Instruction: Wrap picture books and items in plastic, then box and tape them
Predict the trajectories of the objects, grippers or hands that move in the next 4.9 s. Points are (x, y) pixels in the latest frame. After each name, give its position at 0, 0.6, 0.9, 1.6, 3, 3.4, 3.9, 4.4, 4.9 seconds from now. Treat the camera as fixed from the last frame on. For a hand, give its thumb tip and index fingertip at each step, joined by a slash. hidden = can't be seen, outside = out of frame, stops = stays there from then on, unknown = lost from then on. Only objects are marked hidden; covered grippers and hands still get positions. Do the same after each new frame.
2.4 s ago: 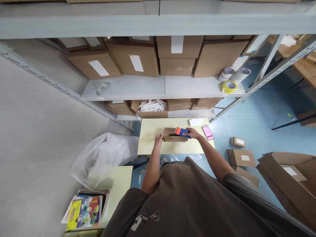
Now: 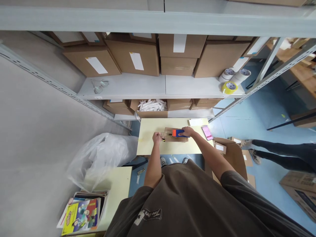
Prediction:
orange and blue tape dispenser: (178, 133) (176, 133) (175, 132) (176, 133) (193, 136) (195, 133) (179, 128) (187, 129) (186, 133)
right hand: (178, 135)/(182, 133) (175, 136)/(179, 133) (175, 135)/(179, 133) (174, 136)/(180, 134) (192, 138)/(197, 135) (194, 136)/(198, 134) (179, 130)/(182, 126) (187, 131)/(192, 128) (185, 135)/(190, 133)

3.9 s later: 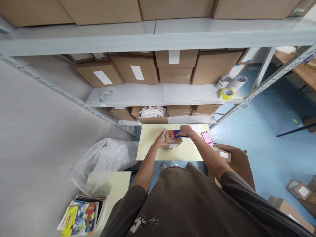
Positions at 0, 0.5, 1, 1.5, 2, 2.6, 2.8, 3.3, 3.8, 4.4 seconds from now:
orange and blue tape dispenser: (176, 134) (185, 134) (185, 138) (186, 134) (174, 140) (199, 139) (194, 140) (191, 140) (182, 133) (197, 132)
left hand: (170, 145)/(166, 128) (169, 146)/(170, 131) (167, 148)/(168, 130) (175, 141)/(176, 125) (169, 151)/(166, 135) (168, 150)/(166, 135) (167, 150)/(165, 135) (186, 147)/(188, 133) (172, 146)/(171, 129) (169, 147)/(168, 131)
right hand: (176, 136)/(180, 131) (185, 137)/(190, 134) (183, 140)/(189, 139) (185, 136)/(191, 137) (174, 142)/(177, 138) (199, 141)/(204, 138) (192, 142)/(198, 139) (190, 142)/(195, 140) (181, 136)/(186, 132) (197, 133)/(201, 130)

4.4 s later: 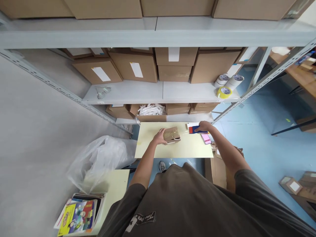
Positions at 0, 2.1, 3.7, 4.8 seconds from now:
orange and blue tape dispenser: (195, 130) (192, 142) stops
white shipping label: hidden hidden (190, 124) (178, 124)
left hand: (168, 145)/(166, 129) (172, 143)/(166, 135) unknown

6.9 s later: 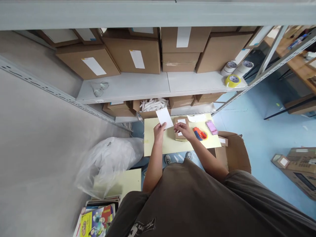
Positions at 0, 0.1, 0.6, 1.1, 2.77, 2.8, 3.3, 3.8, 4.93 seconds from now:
white shipping label: (164, 118) (167, 118) (187, 119) (206, 117) (172, 114) (169, 115) (150, 123) (146, 122) (186, 130)
translucent label backing paper: hidden hidden hidden hidden (189, 118) (189, 117) (173, 112) hidden (189, 119)
left hand: (167, 122)/(166, 122) (169, 122)/(168, 122) (187, 122)/(183, 119) (204, 121)/(201, 120) (167, 113)/(166, 117) (164, 113)/(163, 117) (147, 123)/(147, 126) (146, 125)/(148, 126) (183, 133)/(183, 136)
right hand: (175, 126)/(175, 128) (176, 126)/(177, 128) (191, 123)/(189, 127) (205, 120)/(199, 123) (205, 117)/(205, 121) (203, 117)/(203, 121) (169, 110)/(173, 111) unknown

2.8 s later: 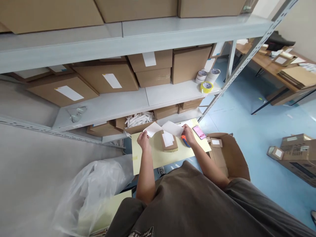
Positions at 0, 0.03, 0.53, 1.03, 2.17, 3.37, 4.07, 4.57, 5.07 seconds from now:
small cardboard box: (169, 140) (169, 140) (169, 140) (169, 140) (169, 140) (161, 140) (184, 128) (220, 142) (227, 133)
white shipping label: (153, 129) (150, 130) (131, 141) (127, 141) (173, 140) hidden hidden hidden hidden
translucent label backing paper: (172, 128) (172, 128) (158, 124) hidden (176, 129) stops
left hand: (146, 129)/(147, 132) (144, 129)/(144, 133) (127, 142)/(129, 144) (127, 144)/(130, 145) (171, 144)/(171, 147) (159, 146)/(154, 141) (181, 136)/(178, 124) (231, 138)/(231, 133) (238, 121)/(236, 117)
right hand: (183, 127)/(184, 131) (181, 127)/(183, 130) (150, 125)/(155, 124) unknown

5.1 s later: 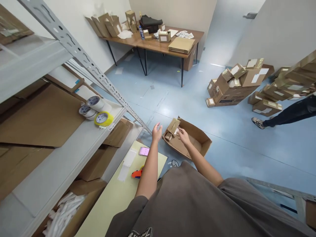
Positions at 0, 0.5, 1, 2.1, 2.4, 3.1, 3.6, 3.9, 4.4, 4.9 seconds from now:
orange and blue tape dispenser: (138, 173) (138, 173) (138, 173) (146, 172) (127, 183) (95, 233) (87, 206) (79, 174) (75, 160) (70, 166)
small cardboard box: (173, 127) (180, 141) (180, 141) (180, 141) (180, 141) hidden hidden hidden hidden hidden
left hand: (161, 125)/(160, 122) (137, 145)/(135, 140) (92, 224)/(87, 218) (145, 200)/(143, 195) (114, 205)/(112, 200) outside outside (52, 230)/(40, 230) (64, 226)/(61, 223) (71, 226)/(65, 221)
right hand: (178, 131)/(178, 129) (152, 137)/(152, 132) (106, 200)/(101, 192) (144, 179)/(144, 176) (132, 188)/(132, 181) outside/(103, 227) (93, 214)/(93, 202) (87, 177)/(80, 171) (82, 162)/(78, 158) (82, 187)/(77, 184)

